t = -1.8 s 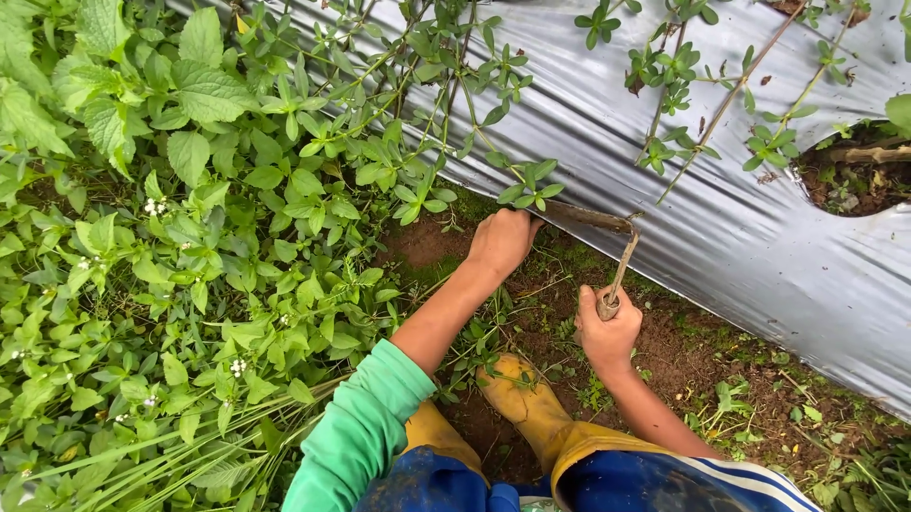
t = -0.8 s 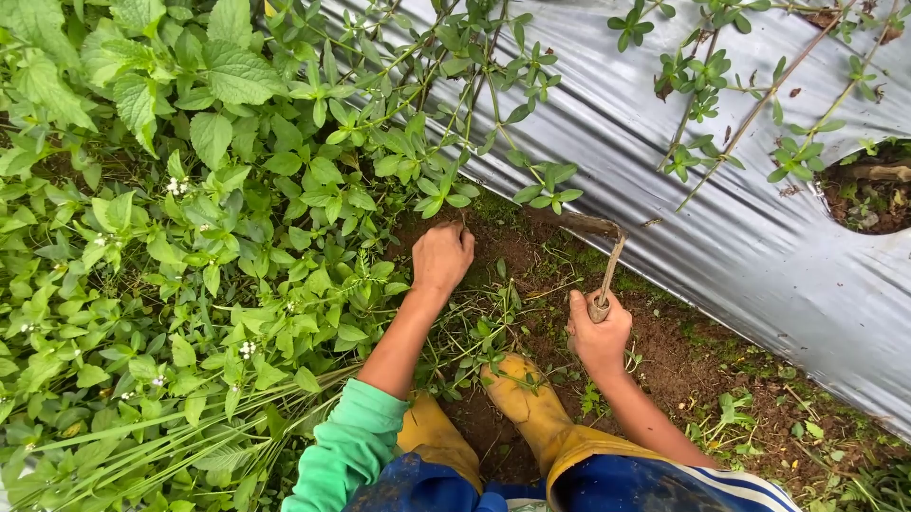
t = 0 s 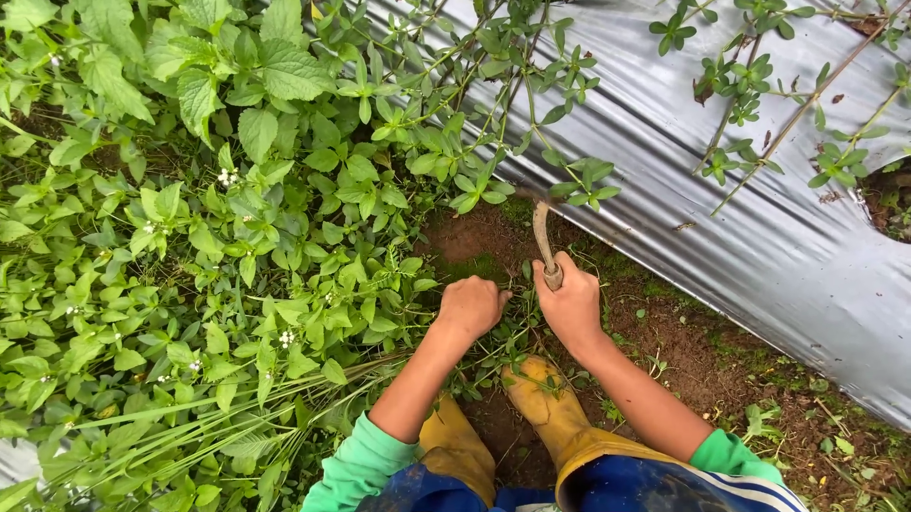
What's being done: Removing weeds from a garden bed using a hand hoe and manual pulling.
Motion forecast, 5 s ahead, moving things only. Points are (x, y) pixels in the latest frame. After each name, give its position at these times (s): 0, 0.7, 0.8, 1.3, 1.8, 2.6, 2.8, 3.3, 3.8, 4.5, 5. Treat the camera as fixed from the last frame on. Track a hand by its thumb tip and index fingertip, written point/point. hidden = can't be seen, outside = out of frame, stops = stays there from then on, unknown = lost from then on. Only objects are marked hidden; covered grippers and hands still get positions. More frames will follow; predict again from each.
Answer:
hand hoe with wooden handle: (542, 235) (568, 238) (560, 235) (553, 241) (551, 256) (496, 231) (512, 255) (561, 318) (609, 347) (573, 263) (573, 271)
clump of small uprooted weeds: (505, 334) (505, 334) (505, 334) (505, 334) (505, 334) (505, 334) (505, 334) (522, 336) (533, 349) (509, 354) (509, 354)
left hand: (505, 301)/(488, 309) (495, 310)/(480, 311) (495, 308)/(481, 310) (479, 306)/(466, 269) (477, 324)/(481, 313) (469, 389)/(425, 347) (487, 389)/(438, 338) (485, 386)/(450, 330) (477, 380)/(475, 338) (472, 381)/(477, 357) (472, 383)/(477, 349)
right hand: (535, 267)/(548, 292) (548, 271)/(559, 302) (544, 274)/(558, 304) (538, 274)/(546, 296) (533, 284)/(542, 300) (490, 257)/(500, 269) (507, 287)/(510, 298) (557, 352)/(562, 366) (604, 378)/(615, 400) (563, 294)/(572, 310) (566, 301)/(573, 315)

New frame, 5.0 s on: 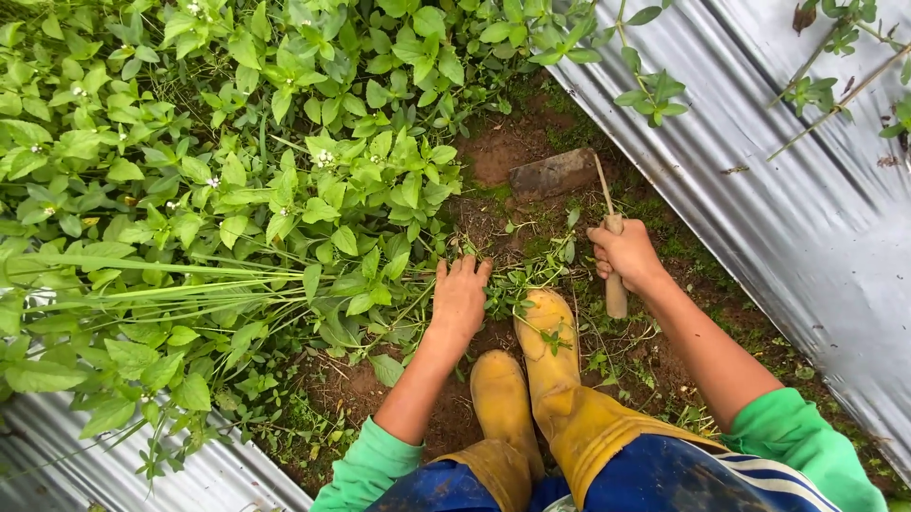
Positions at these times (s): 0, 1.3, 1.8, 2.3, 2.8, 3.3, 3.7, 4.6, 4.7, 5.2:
hand hoe with wooden handle: (608, 199) (520, 219) (544, 202) (580, 212) (616, 324) (583, 212) (564, 197) (557, 247) (570, 250) (557, 244)
bunch of long grass and leafy weeds: (268, 286) (268, 286) (268, 286) (268, 286) (268, 286) (291, 288) (293, 295) (287, 296) (295, 294) (296, 291)
clump of small uprooted weeds: (524, 274) (524, 274) (524, 274) (524, 274) (569, 296) (525, 292) stops
left hand: (474, 295)/(487, 263) (464, 309)/(477, 294) (458, 311)/(472, 292) (466, 321)/(478, 304) (485, 330)/(482, 284) (480, 318)/(484, 304) (477, 322)/(475, 317) (481, 334)/(470, 333) stops
right hand: (591, 230)/(596, 244) (521, 252)/(527, 260) (536, 247)/(541, 255) (566, 253)/(570, 262) (604, 359)/(613, 374) (572, 248)/(580, 263) (557, 237)/(568, 246) (562, 280)/(575, 287) (574, 283)/(586, 291) (561, 272)/(570, 282)

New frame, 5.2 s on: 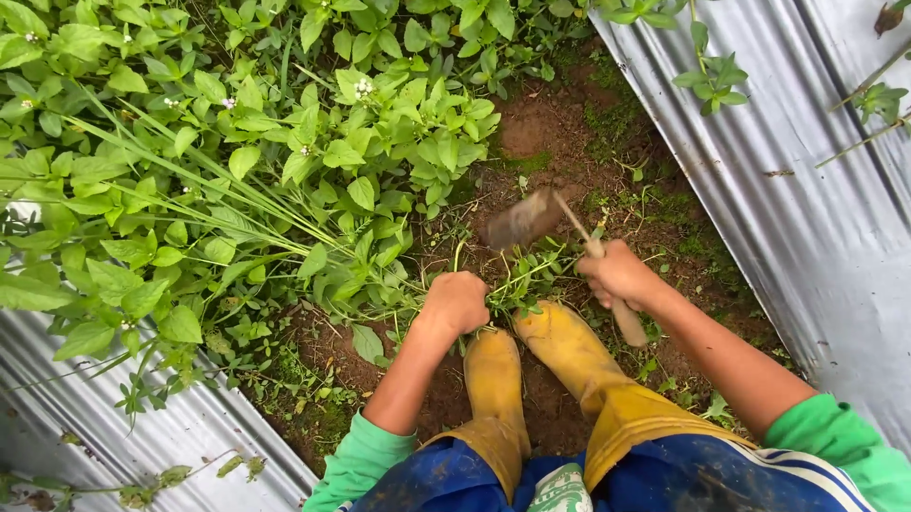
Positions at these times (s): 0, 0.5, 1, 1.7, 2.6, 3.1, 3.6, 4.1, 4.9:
hand hoe with wooden handle: (581, 230) (638, 259) (733, 229) (671, 260) (687, 238) (704, 269) (687, 257) (678, 252) (655, 230)
bunch of long grass and leafy weeds: (302, 240) (316, 239) (325, 242) stops
clump of small uprooted weeds: (530, 276) (561, 270) (586, 287) (566, 337) (565, 332) stops
left hand: (478, 313)/(470, 307) (514, 292)/(529, 264) (556, 303)/(570, 288) (556, 330)/(565, 324) (579, 325)/(598, 313) (577, 323)/(635, 297) (581, 327)/(635, 301) (564, 305)/(575, 277) (537, 317)/(527, 318)
right hand: (579, 260)/(589, 271) (637, 302)/(650, 318) (722, 276)/(742, 293) (663, 291)/(672, 313) (677, 270)/(680, 293) (696, 299)/(707, 322) (679, 285)/(684, 308) (675, 284)/(684, 307) (642, 264)/(644, 278)

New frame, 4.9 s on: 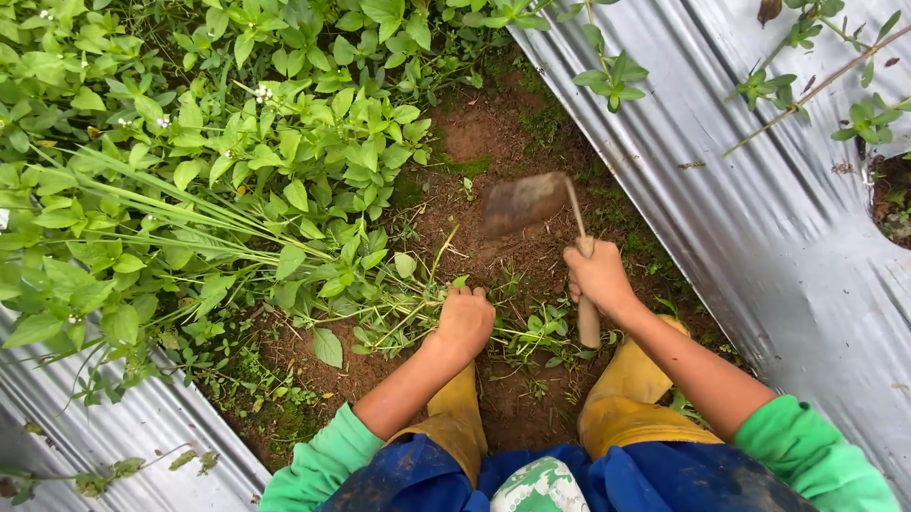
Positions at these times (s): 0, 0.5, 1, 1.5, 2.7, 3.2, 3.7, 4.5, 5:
hand hoe with wooden handle: (579, 222) (563, 280) (560, 242) (461, 220) (483, 298) (498, 328) (507, 263) (505, 227) (523, 299)
bunch of long grass and leafy weeds: (259, 247) (259, 247) (266, 291) (264, 376) (310, 410) (326, 450) stops
clump of small uprooted weeds: (538, 334) (538, 334) (538, 334) (538, 334) (496, 328) (482, 353) (490, 334) (491, 329) (505, 350)
left hand: (481, 315)/(475, 317) (465, 312)/(466, 306) (416, 327)/(385, 293) (373, 382)/(361, 357) (375, 407)/(374, 398) (360, 411)/(357, 404) (485, 382)/(473, 357) (494, 368)/(513, 343) (494, 362)/(507, 332)
right hand: (571, 256)/(572, 270) (571, 312)/(579, 327) (568, 275)/(577, 287) (464, 246)/(469, 259) (497, 322)/(504, 331) (520, 352)/(529, 359) (515, 288)/(520, 299) (501, 266)/(505, 277) (534, 332)/(540, 341)

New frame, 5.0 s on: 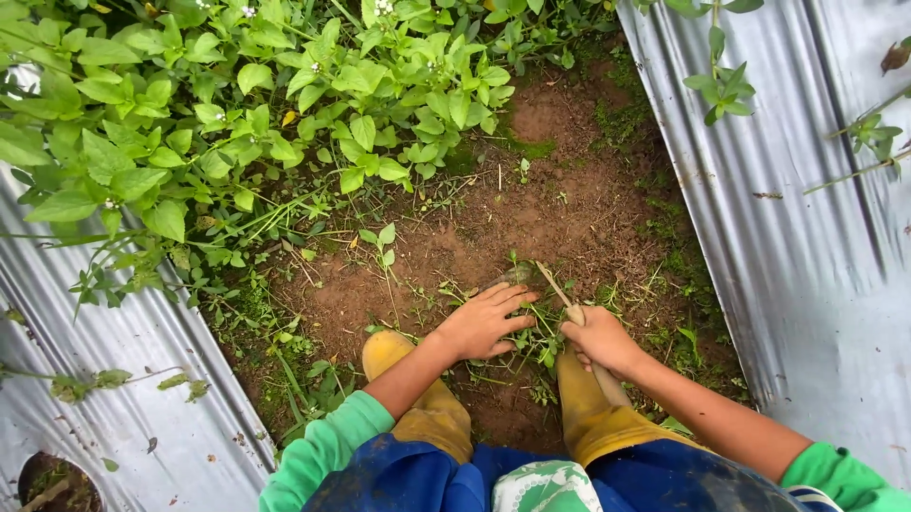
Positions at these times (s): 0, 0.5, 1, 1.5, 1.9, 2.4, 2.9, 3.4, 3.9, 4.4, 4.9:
hand hoe with wooden handle: (559, 292) (522, 240) (528, 236) (537, 207) (517, 132) (490, 106) (493, 130) (491, 157) (480, 168) (425, 184) (401, 226)
clump of small uprooted weeds: (527, 338) (514, 370) (504, 372) (472, 360) stops
left hand: (511, 348)/(531, 321) (499, 391)/(497, 364) (485, 385)/(485, 360) (433, 287)/(432, 265) (424, 281)/(422, 258) (412, 271)/(409, 251) (439, 265)/(442, 233) (433, 271)/(439, 251) (425, 278)/(433, 269) (396, 273)/(393, 260) (394, 293)/(396, 283)
right hand: (562, 327)/(567, 336) (516, 277)/(523, 288) (515, 277)/(517, 289) (513, 236)/(513, 245) (485, 164)/(486, 173) (479, 149)/(482, 158) (473, 172)/(476, 181) (472, 195)/(474, 205) (464, 207)/(470, 216) (423, 215)/(422, 221) (412, 252)/(415, 260)

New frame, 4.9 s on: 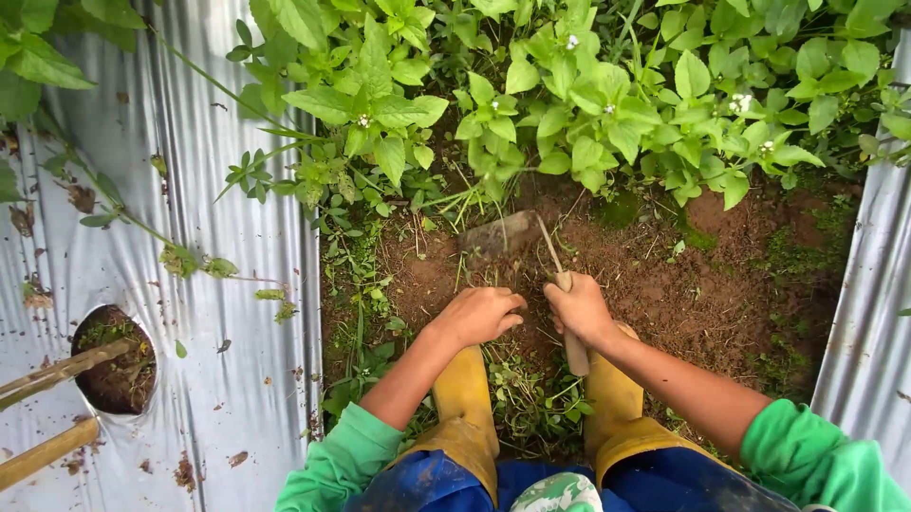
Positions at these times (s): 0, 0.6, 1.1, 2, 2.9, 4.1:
hand hoe with wooden handle: (552, 256) (535, 250) (596, 253) (605, 260) (579, 241) (547, 221)
left hand: (521, 317)/(520, 305) (514, 291)/(514, 282) (502, 291)/(491, 243) (552, 393)/(555, 391) (533, 342)/(534, 335) (494, 298)/(486, 293)
right hand: (549, 284)/(552, 295) (535, 284)/(541, 295) (582, 289)/(589, 303) (588, 289)/(598, 302) (570, 270)/(576, 281) (536, 252)/(534, 261)

